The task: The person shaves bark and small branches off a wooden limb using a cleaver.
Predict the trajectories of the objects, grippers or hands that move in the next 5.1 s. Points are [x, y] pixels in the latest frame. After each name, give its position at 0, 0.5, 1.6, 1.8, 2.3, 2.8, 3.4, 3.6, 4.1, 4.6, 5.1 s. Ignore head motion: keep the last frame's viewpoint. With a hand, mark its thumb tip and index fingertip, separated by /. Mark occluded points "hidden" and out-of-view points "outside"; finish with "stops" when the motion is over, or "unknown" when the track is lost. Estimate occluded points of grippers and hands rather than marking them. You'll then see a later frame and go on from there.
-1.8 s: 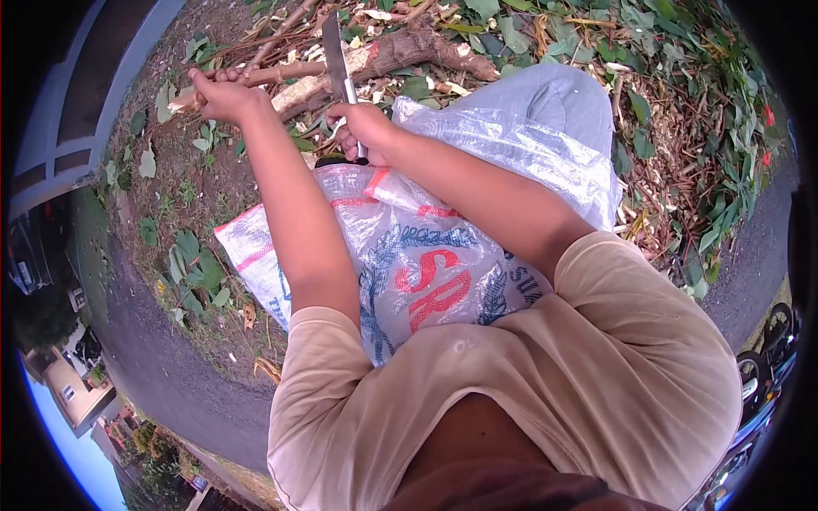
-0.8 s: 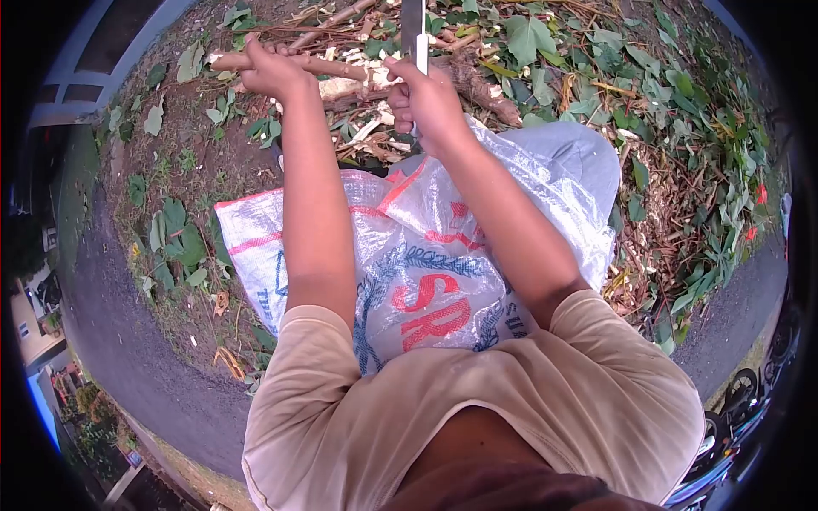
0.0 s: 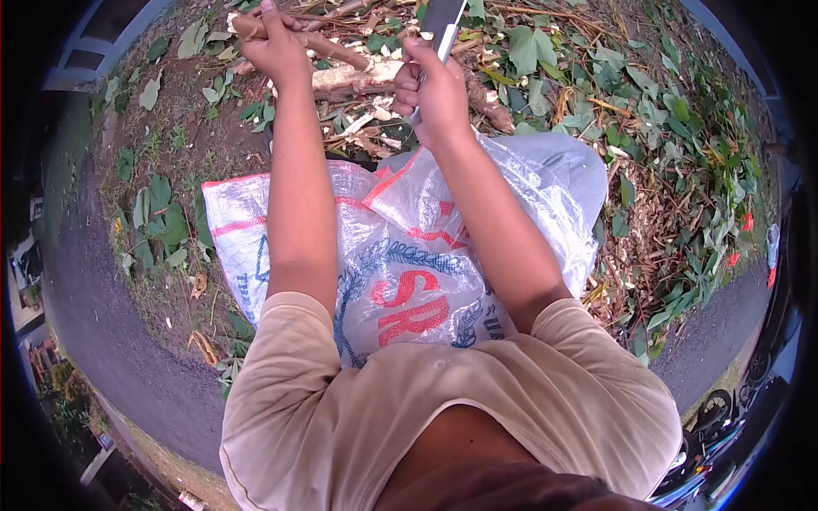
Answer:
steel cleaver: [444, 18] [381, 65] [486, 23] [365, 70] [476, 16] [377, 43] [374, 73] [409, 48] [370, 70] [507, 31] [398, 57]
short brown wooden stick: [302, 40] [301, 34] [294, 41] [292, 42] [280, 53] [272, 53] [288, 63] [290, 44] [287, 52] [301, 52] [294, 53]
left hand: [270, 4]/[272, 7] [268, 3]/[273, 13] [260, 9]/[262, 22] [258, 8]/[262, 22] [243, 23]/[246, 37] [227, 30]/[230, 44] [238, 38]/[245, 46] [241, 26]/[248, 29] [238, 31]/[245, 35] [252, 25]/[254, 34] [243, 31]/[256, 39]
right hand: [412, 46]/[412, 61] [361, 102]/[363, 113] [406, 47]/[406, 55] [350, 108]/[353, 117] [424, 38]/[417, 50] [361, 84]/[362, 102] [357, 107]/[358, 117] [396, 68]/[393, 82] [350, 109]/[352, 123] [423, 54]/[419, 62] [380, 80]/[380, 96]

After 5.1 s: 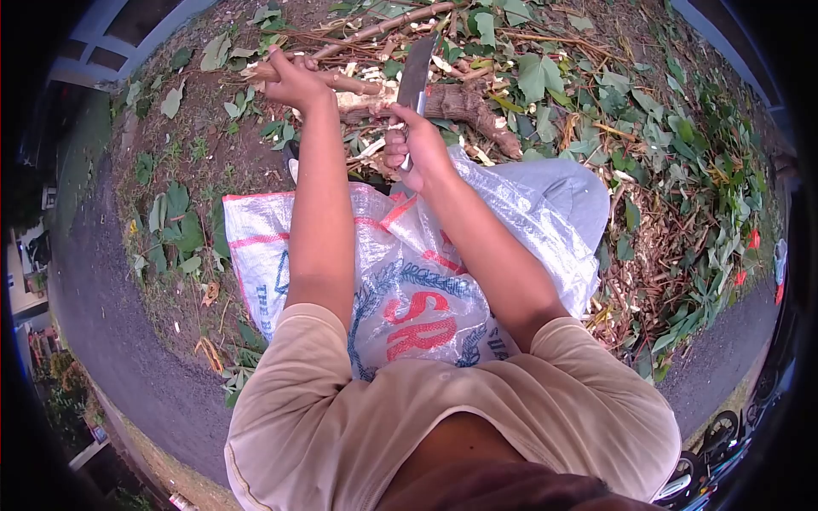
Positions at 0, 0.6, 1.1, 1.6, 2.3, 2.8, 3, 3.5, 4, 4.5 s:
steel cleaver: [413, 86] [399, 99] [434, 75] [472, 36] [438, 52] [396, 97] [402, 83] [395, 103] [497, 31] [422, 49]
short brown wooden stick: [316, 77] [308, 88] [317, 85] [323, 77] [318, 76] [318, 83] [326, 73] [324, 74] [330, 69] [329, 64]
left hand: [268, 53]/[280, 61] [257, 69]/[269, 77] [265, 68]/[280, 75] [275, 52]/[292, 64] [272, 51]/[288, 63] [271, 58]/[289, 69] [294, 40]/[313, 54] [292, 41]/[309, 56] [302, 36]/[315, 51] [313, 30]/[325, 47]
right hand: [396, 108]/[395, 122] [386, 119]/[385, 132] [399, 117]/[402, 125] [439, 64]/[437, 78] [416, 82]/[418, 96] [377, 135]/[379, 143] [392, 110]/[394, 121] [376, 134]/[380, 139] [478, 64]/[435, 86] [439, 69]/[414, 105]

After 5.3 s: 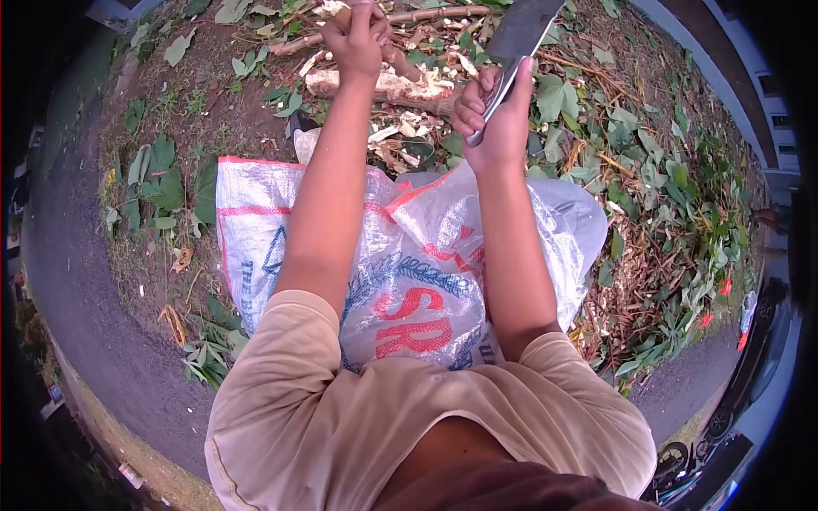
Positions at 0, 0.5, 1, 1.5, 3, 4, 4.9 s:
steel cleaver: [518, 38] [428, 85] [454, 73] [485, 48] [467, 61] [522, 63] [427, 84]
short brown wooden stick: [373, 41] [360, 45] [365, 39] [350, 42] [377, 58] [379, 48] [376, 48]
left hand: outside/[369, 18] outside/[341, 15] [335, 8]/[344, 12] [337, 2]/[334, 14] [359, 13]/[365, 34] outside/[374, 16] outside/[371, 20]
right hand: [532, 66]/[487, 88] [442, 92]/[419, 121] [447, 96]/[420, 121] [494, 66]/[460, 91] [482, 79]/[446, 101] [490, 84]/[445, 101] [439, 103]/[407, 132]

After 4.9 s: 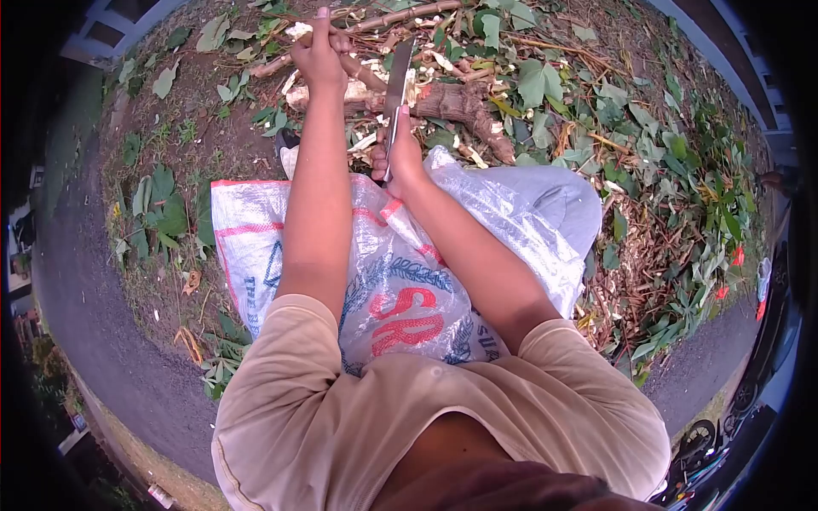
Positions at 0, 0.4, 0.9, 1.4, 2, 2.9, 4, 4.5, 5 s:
steel cleaver: [397, 87] [432, 52] [394, 87] [441, 60] [465, 47] [410, 71] [395, 85] [387, 95] [485, 28]
short brown wooden stick: [341, 60] [331, 71] [329, 68] [351, 61] [326, 78] [327, 77] stops
left hand: [322, 14]/[332, 34] [291, 27]/[309, 47] [286, 32]/[303, 40] [320, 21]/[343, 27] [285, 41]/[287, 53] [289, 42]/[294, 55] [286, 33]/[294, 49] [278, 43]/[294, 58] [288, 35]/[297, 47]
right hand: [411, 104]/[385, 137] [455, 74]/[412, 105] [404, 101]/[383, 136] [427, 94]/[403, 121] [460, 74]/[421, 100] [402, 103]/[385, 129] [406, 98]/[386, 130] [386, 116]/[372, 144] [481, 52]/[437, 79]

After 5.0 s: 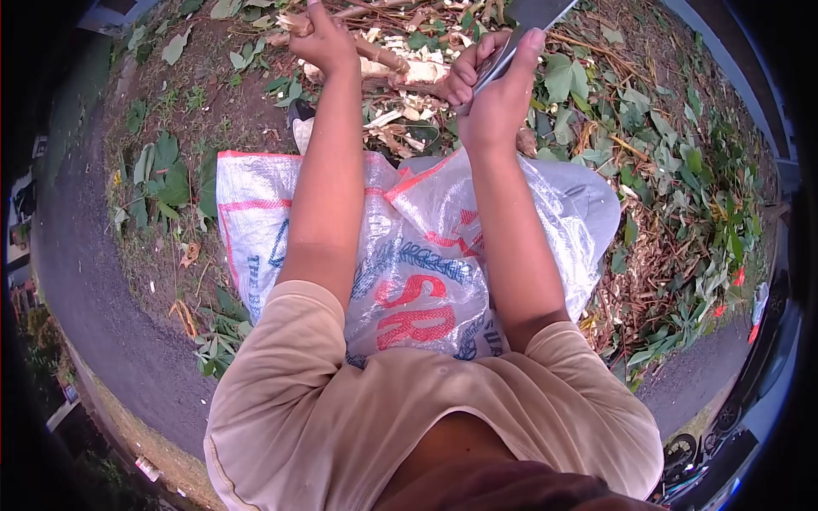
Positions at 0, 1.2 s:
steel cleaver: [534, 15] [426, 65]
short brown wooden stick: [348, 42] [372, 32]
left hand: [313, 1]/[321, 14] outside
right hand: [528, 39]/[476, 60] [432, 80]/[406, 109]

